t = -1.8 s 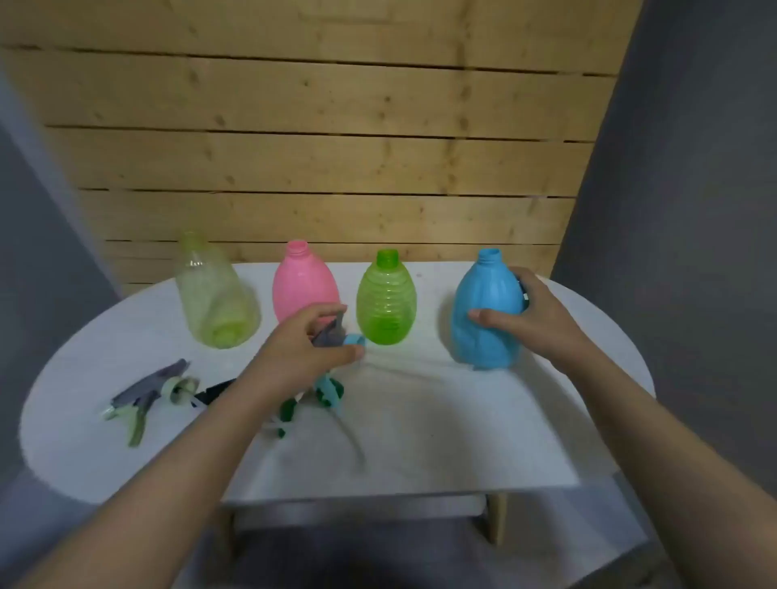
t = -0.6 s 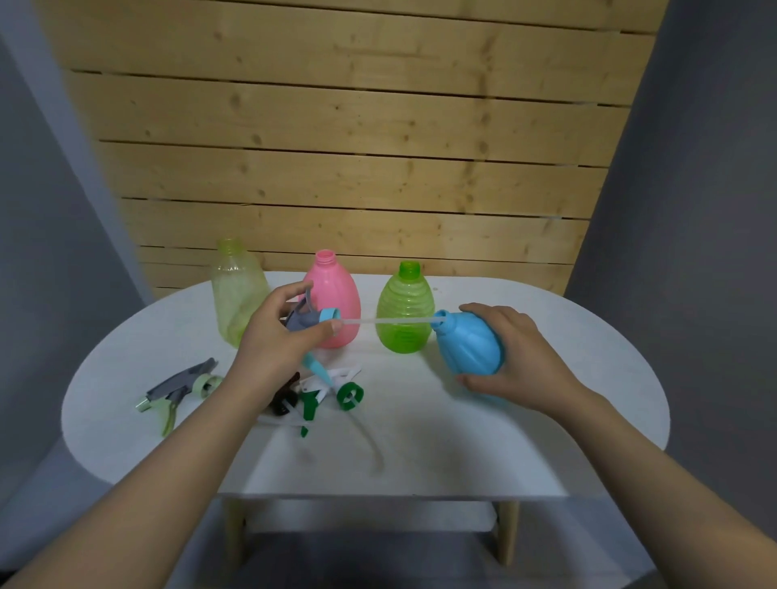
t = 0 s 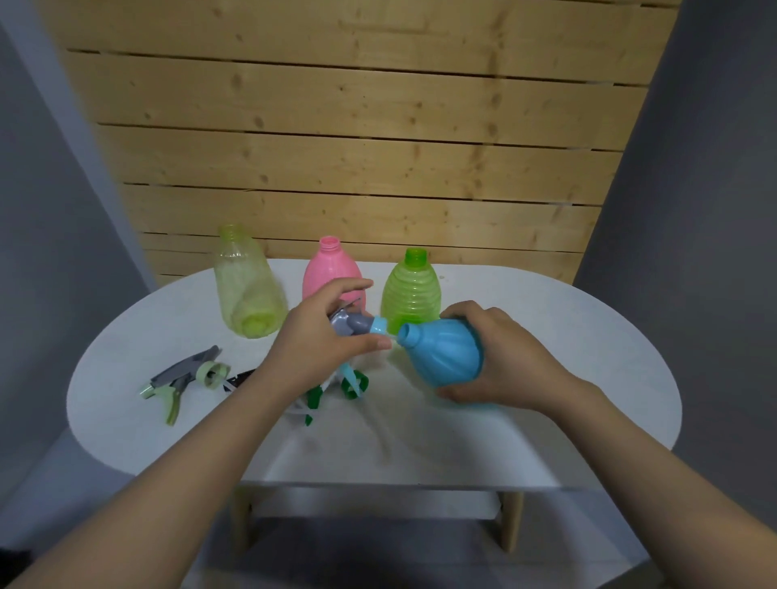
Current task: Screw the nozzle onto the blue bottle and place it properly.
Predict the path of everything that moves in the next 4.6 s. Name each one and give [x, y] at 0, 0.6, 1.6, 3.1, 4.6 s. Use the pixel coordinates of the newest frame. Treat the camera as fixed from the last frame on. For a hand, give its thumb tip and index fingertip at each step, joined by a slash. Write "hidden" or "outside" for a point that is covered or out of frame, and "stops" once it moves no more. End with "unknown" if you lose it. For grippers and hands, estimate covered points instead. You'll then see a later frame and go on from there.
blue bottle: [443, 351] [454, 387] [420, 334] [430, 341] [497, 302]
grey and blue spray nozzle: [351, 325] [365, 351] [328, 336] [332, 335] [500, 229]
green ribbed bottle: [412, 290] [412, 290] [412, 290] [412, 290] [427, 281]
left hand: [394, 341]/[373, 280] [397, 365]/[396, 341] [360, 350]/[353, 321] [361, 348]/[354, 322] [425, 293]/[395, 256]
right hand: [438, 393]/[438, 317] [432, 400]/[416, 327] [458, 357]/[451, 292] [461, 317]/[443, 331] [493, 306]/[500, 263]

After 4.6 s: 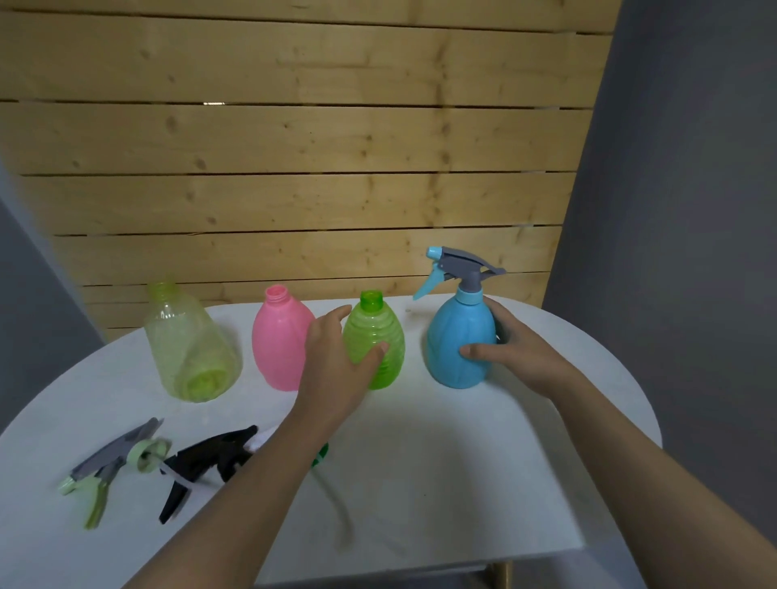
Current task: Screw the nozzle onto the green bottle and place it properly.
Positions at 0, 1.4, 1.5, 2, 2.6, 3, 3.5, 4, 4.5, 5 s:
blue bottle: [461, 341] [442, 364] stops
green ribbed bottle: [374, 340] [396, 431] [410, 426] [422, 434] [449, 417] [452, 432] [441, 430] [431, 439] [412, 454] [423, 471]
white and green spray nozzle: [318, 453] [318, 453] [318, 453] [300, 444] [275, 403] [204, 400] [205, 399] [247, 405] [286, 441] [285, 460]
left hand: [384, 339]/[350, 300] [338, 383]/[349, 377] [319, 399]/[323, 388] [331, 441]/[322, 403] [310, 391]/[300, 340] [249, 369]/[228, 329] [250, 370]/[226, 329] [303, 391]/[277, 342] [342, 429]/[340, 400] [344, 452]/[345, 414]
right hand: [458, 346]/[463, 297] [396, 457]/[391, 373] [402, 451]/[400, 368] [418, 455]/[406, 379] [447, 444]/[431, 362] [460, 468]/[432, 383] [452, 470]/[422, 380] [436, 474]/[405, 385] [422, 480]/[390, 402] [424, 447]/[391, 439]

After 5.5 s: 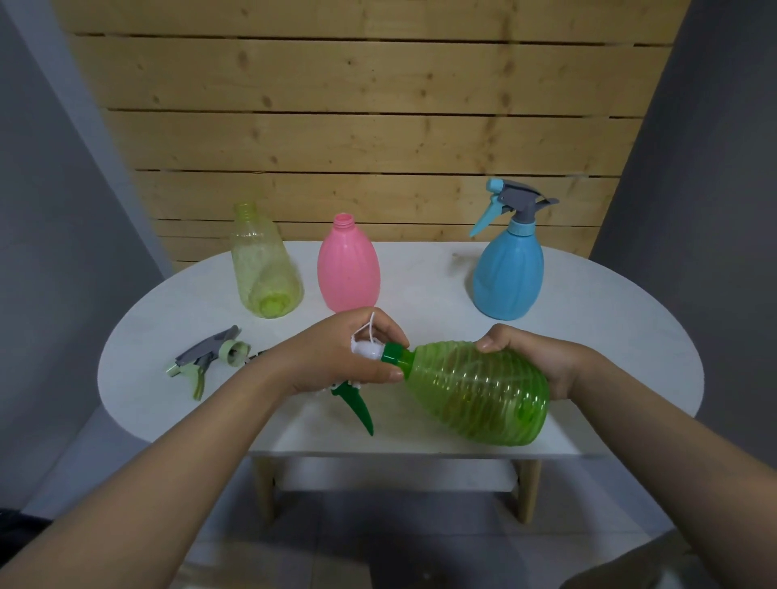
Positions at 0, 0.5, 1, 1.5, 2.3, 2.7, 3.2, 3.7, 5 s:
green ribbed bottle: [478, 390] [437, 315] [445, 333] [444, 326] [437, 327] [440, 333] [427, 322] [428, 326] [441, 326]
white and green spray nozzle: [365, 352] [339, 321] [347, 333] [346, 333] [339, 331] [340, 330] [330, 326] [331, 326] [337, 328]
left hand: [405, 375]/[406, 345] [374, 318]/[364, 299] [381, 337]/[375, 313] [383, 338]/[376, 315] [376, 341]/[366, 317] [378, 344]/[370, 315] [367, 335]/[361, 310] [367, 335]/[361, 309] [375, 340]/[369, 311]
right hand: [481, 352]/[452, 374] [460, 327]/[455, 278] [467, 300]/[448, 303] [481, 302]/[460, 302] [477, 304]/[447, 315] [467, 312]/[451, 308] [464, 342]/[451, 285] [468, 332]/[453, 287] [467, 309]/[454, 303]

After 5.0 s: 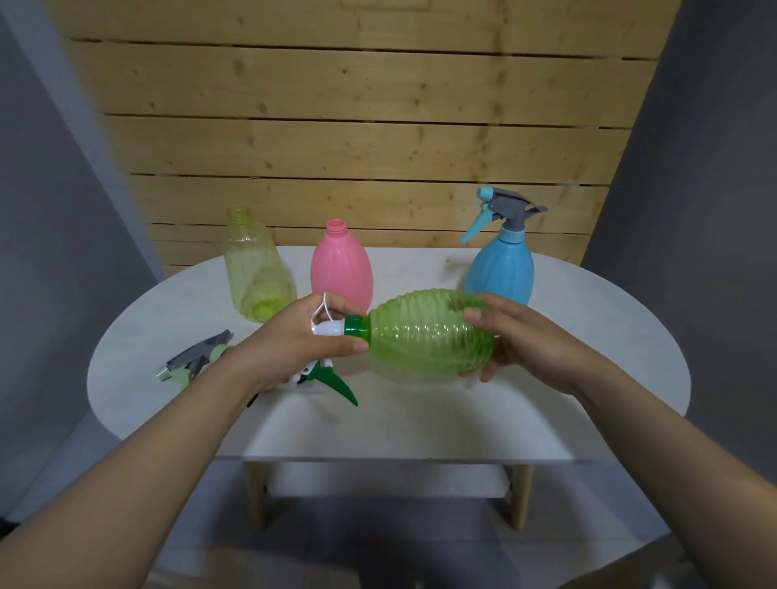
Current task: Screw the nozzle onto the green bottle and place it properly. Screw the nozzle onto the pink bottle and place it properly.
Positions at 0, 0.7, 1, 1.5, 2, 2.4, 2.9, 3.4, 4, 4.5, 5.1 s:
green ribbed bottle: [431, 332] [428, 333] [429, 335] [454, 285] [413, 291] [417, 282] [413, 277] stops
white and green spray nozzle: [327, 333] [326, 329] [325, 328] [371, 212] [393, 206] [409, 212] stops
pink bottle: [341, 267] [341, 267] [341, 267] [341, 267] [341, 267] [341, 267] [341, 267] [345, 263] [361, 311] [408, 346] [409, 343]
black spray nozzle: [254, 400] [254, 400] [254, 400] [254, 400] [254, 400] [254, 400] [254, 400] [254, 400] [254, 400] [254, 400] [291, 361]
left hand: [365, 345]/[359, 316] [372, 346]/[359, 319] [365, 339]/[358, 319] [373, 289]/[385, 284] [431, 291]/[405, 264] [437, 289]/[420, 256] [395, 274]/[377, 268] [369, 269]/[325, 239] [378, 306]/[347, 284] [295, 330]/[293, 327] [320, 361]/[307, 346]
right hand: [456, 315]/[444, 309] [458, 308]/[438, 315] [454, 303]/[433, 322] [491, 281]/[456, 279] [445, 303]/[444, 282] [443, 284]/[431, 271] [426, 304]/[427, 303] [390, 297]/[391, 299] [370, 339]/[389, 277] [394, 357]/[412, 290] [394, 352]/[412, 291]

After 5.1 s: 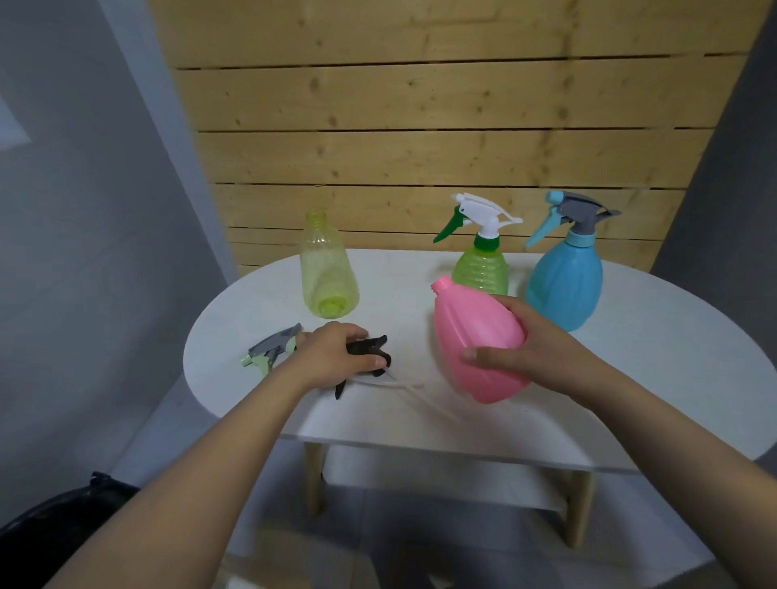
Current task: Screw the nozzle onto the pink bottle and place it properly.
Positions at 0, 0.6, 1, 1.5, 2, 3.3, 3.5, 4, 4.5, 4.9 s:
pink bottle: [480, 340] [518, 330] [540, 361] [538, 358] [532, 356] [507, 398] [505, 399] [473, 327] [476, 335] [468, 339]
black spray nozzle: [365, 352] [390, 311] [345, 306] [356, 306] [357, 306] [402, 352] [401, 354] [375, 333] [379, 338] [372, 331]
left hand: [385, 356]/[372, 342] [409, 322]/[394, 284] [365, 300]/[353, 285] [377, 301]/[366, 286] [379, 302]/[366, 286] [430, 375]/[447, 338] [427, 376]/[441, 345] [408, 336]/[404, 318] [412, 347]/[410, 322] [402, 343]/[403, 316]
right hand: [461, 350]/[478, 292] [501, 335]/[513, 283] [535, 384]/[519, 313] [538, 389]/[519, 311] [535, 387]/[512, 310] [500, 366]/[463, 361] [497, 359]/[462, 359] [509, 356]/[500, 292] [516, 302]/[487, 317] [506, 328]/[486, 318]

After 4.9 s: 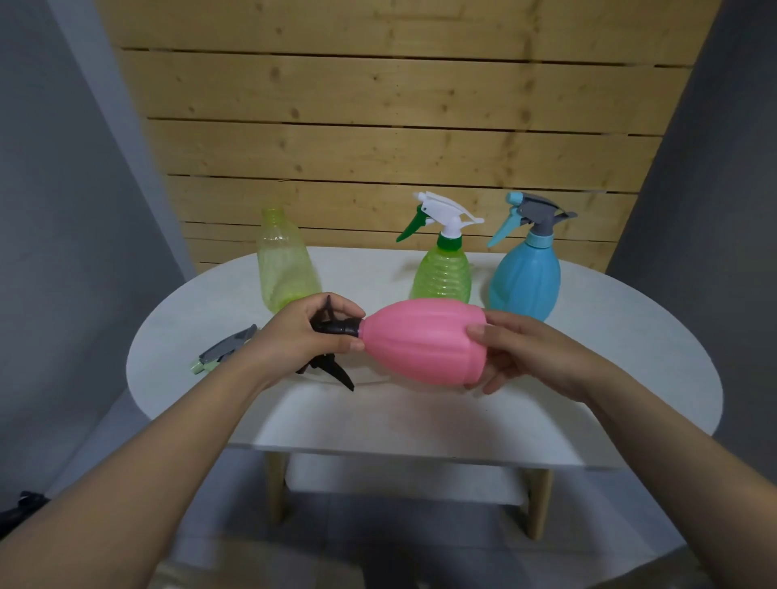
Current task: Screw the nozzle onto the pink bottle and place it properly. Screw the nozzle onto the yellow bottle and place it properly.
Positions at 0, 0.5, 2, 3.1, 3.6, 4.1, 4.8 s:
pink bottle: [425, 341] [419, 331] [427, 340] [425, 315] [378, 297] [359, 289] [355, 284]
black spray nozzle: [330, 333] [323, 329] [329, 332] [328, 285] [311, 228] [332, 208] [341, 212]
left hand: [363, 345]/[363, 317] [355, 341]/[354, 311] [361, 341]/[362, 313] [342, 290]/[317, 270] [366, 292]/[365, 292] [378, 297]/[333, 255] [329, 272]/[308, 267]
right hand: [465, 329]/[448, 318] [463, 350]/[448, 292] [469, 318]/[447, 314] [470, 297]/[450, 310] [414, 310]/[398, 303] [406, 326]/[405, 311] [383, 331]/[378, 324]

